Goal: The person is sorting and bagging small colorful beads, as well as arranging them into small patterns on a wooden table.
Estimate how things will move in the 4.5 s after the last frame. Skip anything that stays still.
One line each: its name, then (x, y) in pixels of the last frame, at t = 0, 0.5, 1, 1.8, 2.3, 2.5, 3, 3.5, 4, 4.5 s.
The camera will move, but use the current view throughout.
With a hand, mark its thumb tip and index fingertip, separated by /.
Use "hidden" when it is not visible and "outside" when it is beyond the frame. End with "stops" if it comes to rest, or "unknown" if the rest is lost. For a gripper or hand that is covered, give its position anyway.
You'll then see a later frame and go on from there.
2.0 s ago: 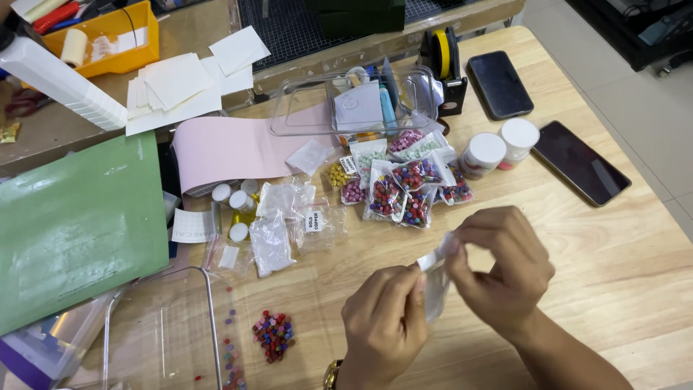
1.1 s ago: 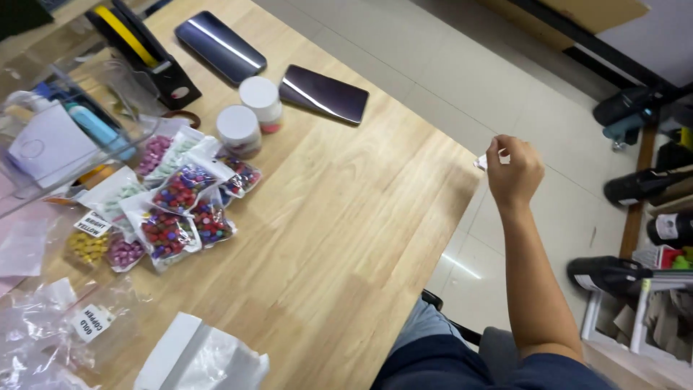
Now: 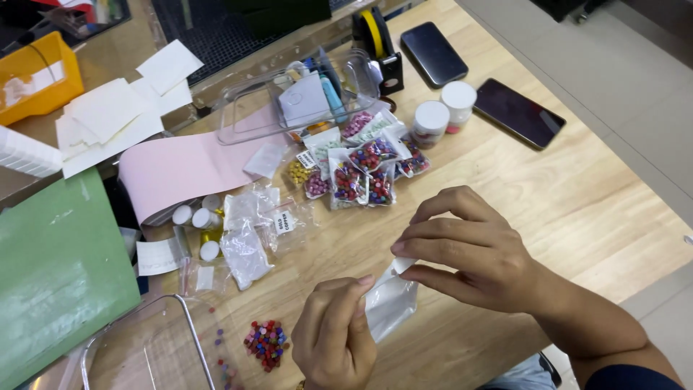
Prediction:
small white plastic pouch: (390, 300) (359, 308) (359, 273) (337, 292) (324, 303) (364, 337) (392, 353) (420, 335) (444, 294) (412, 296)
torn white plastic strip: hidden (348, 276) (349, 257) outside outside outside outside hidden hidden hidden
left hand: (357, 299)/(363, 278) (362, 284)/(355, 274) (359, 276)/(358, 269) unknown
right hand: (403, 276)/(397, 246) (365, 282)/(353, 263) (376, 240)/(369, 239) outside (683, 229)/outside (663, 210)/(685, 188) (413, 332)/(403, 321) (418, 298)/(405, 288) (443, 282)/(428, 275) (432, 306)/(416, 305)

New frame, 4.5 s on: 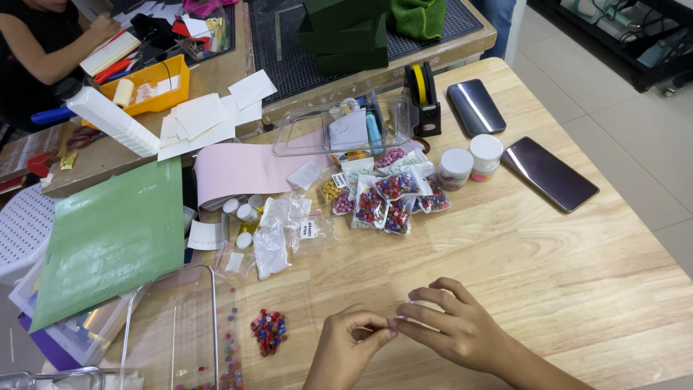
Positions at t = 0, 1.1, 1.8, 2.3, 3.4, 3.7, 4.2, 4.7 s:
small white plastic pouch: (396, 316) (381, 309) (357, 317) (349, 310) (353, 354) (350, 357) (356, 336) (383, 302)
left hand: (396, 331)/(396, 328) (381, 343)/(374, 343) (341, 321)/(343, 331) (330, 308)/(336, 288) (362, 348)/(376, 296) (356, 351)/(371, 297) (360, 364)/(371, 292) (369, 325)/(373, 282)
right hand: (408, 326)/(395, 322) (381, 339)/(383, 341) (359, 348)/(369, 344) (368, 316)/(370, 318) (350, 345)/(350, 346) (356, 357)/(335, 352) (355, 360)/(344, 369) (392, 352)/(360, 321)

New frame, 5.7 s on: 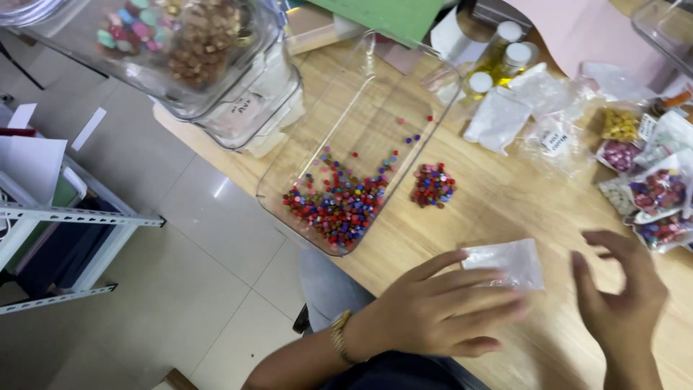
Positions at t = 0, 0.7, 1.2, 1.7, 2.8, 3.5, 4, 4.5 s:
small white plastic pouch: (505, 265) (505, 265) (505, 265) (505, 265) (505, 265) (505, 265) (499, 275) (453, 293)
clear plastic bin of beads: (360, 146) (332, 157) (337, 162) (351, 149) stops
pile of colorful beads: (432, 185) (432, 185) (432, 185) (432, 185) (451, 171) (459, 190) (467, 194) (449, 193)
left hand: (494, 342)/(515, 301) (349, 265)/(271, 219) (353, 255)/(277, 205) (352, 327)/(302, 291) (452, 163)/(475, 162) (463, 174)/(484, 166) (463, 185)/(481, 166) (456, 304)/(457, 265)
right hand: (574, 253)/(586, 236) (326, 255)/(292, 208) (316, 227)/(306, 223) (316, 190)/(328, 190) (442, 188)/(446, 176) (465, 193)/(461, 182) (527, 277)/(540, 262) (483, 282)/(487, 272)

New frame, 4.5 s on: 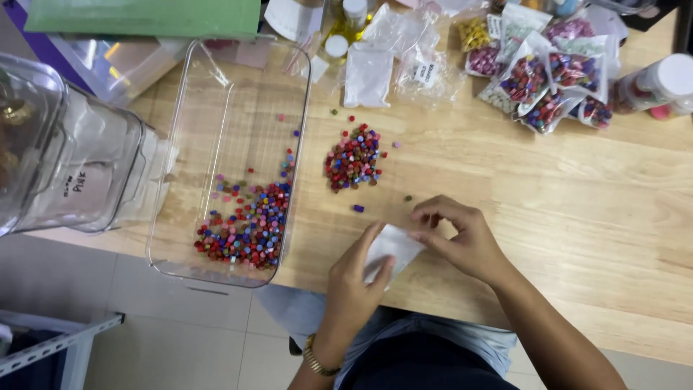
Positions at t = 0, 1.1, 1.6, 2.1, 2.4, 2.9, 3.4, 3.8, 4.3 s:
small white plastic pouch: (392, 252) (331, 251) stops
small cluster of colorful beads: (357, 208) (456, 198) (480, 188) (474, 183) stops
left hand: (396, 263)/(381, 226) (408, 208)/(406, 196) (472, 194)/(477, 173) (446, 235)/(451, 225) (441, 237)/(448, 227) (439, 239)/(447, 229) (442, 239)/(450, 231) (445, 241)/(454, 234) (446, 249)/(454, 242)
right hand: (412, 229)/(412, 218) (456, 198)/(456, 193) (479, 193)/(483, 181) (409, 164)/(404, 152) (410, 145)/(408, 141) (381, 159)/(375, 156) (415, 178)/(410, 174) (460, 192)/(462, 184) (370, 182)/(367, 174)

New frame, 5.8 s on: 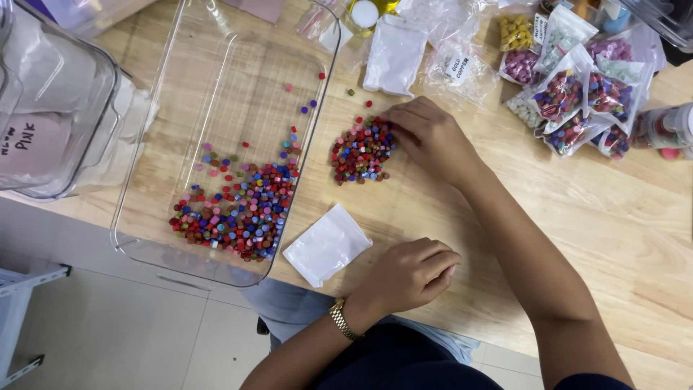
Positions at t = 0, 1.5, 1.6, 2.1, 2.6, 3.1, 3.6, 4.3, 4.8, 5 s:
pile of colorful beads: (363, 151) (363, 151) (363, 151) (364, 161) (347, 168) (386, 190) (422, 186) (412, 180) stops
left hand: (454, 265)/(457, 265) (463, 264)/(468, 263) (461, 264)/(464, 264) (388, 195)/(342, 129) (367, 184)/(342, 141) (390, 205)/(391, 160) (413, 189)/(412, 155) (427, 120)/(434, 106) (429, 123)/(435, 114) (427, 124)/(435, 114)
right hand: (390, 128)/(382, 118) (567, 166)/(575, 169) (558, 169)/(567, 172) (354, 125)/(345, 99) (347, 149)/(337, 127) (402, 174)/(389, 155) (455, 209)/(452, 179) (454, 186)/(456, 168) (453, 184)/(453, 175) (464, 183)/(464, 173)

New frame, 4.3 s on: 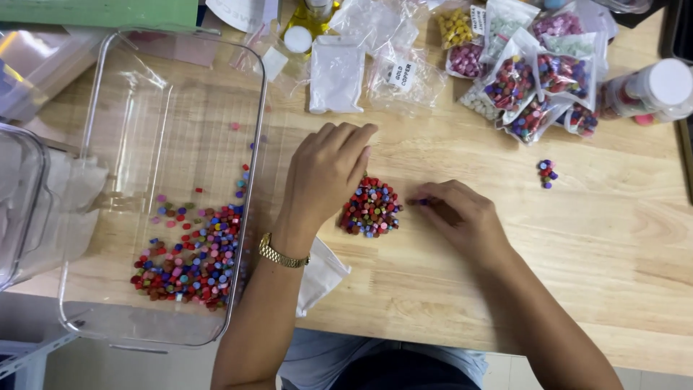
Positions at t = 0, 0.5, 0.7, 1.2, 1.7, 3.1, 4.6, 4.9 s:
small bunch of red and dark beads: (422, 202) (414, 202) (435, 197) (429, 198) (423, 199) (427, 176) (427, 176) (434, 193)
left hand: (370, 146)/(375, 130) (373, 149)/(378, 138) (371, 149)/(378, 138) (373, 153)/(382, 141) (375, 153)/(383, 143) (375, 156)/(383, 147) (374, 155)/(385, 141) (378, 154)/(387, 143)
right hand: (415, 206)/(413, 188) (414, 204)/(412, 195) (427, 200)/(425, 190) (398, 208)/(395, 197) (410, 198)/(408, 189) (403, 230)/(400, 218) (411, 207)/(412, 198) (414, 193)/(419, 174)

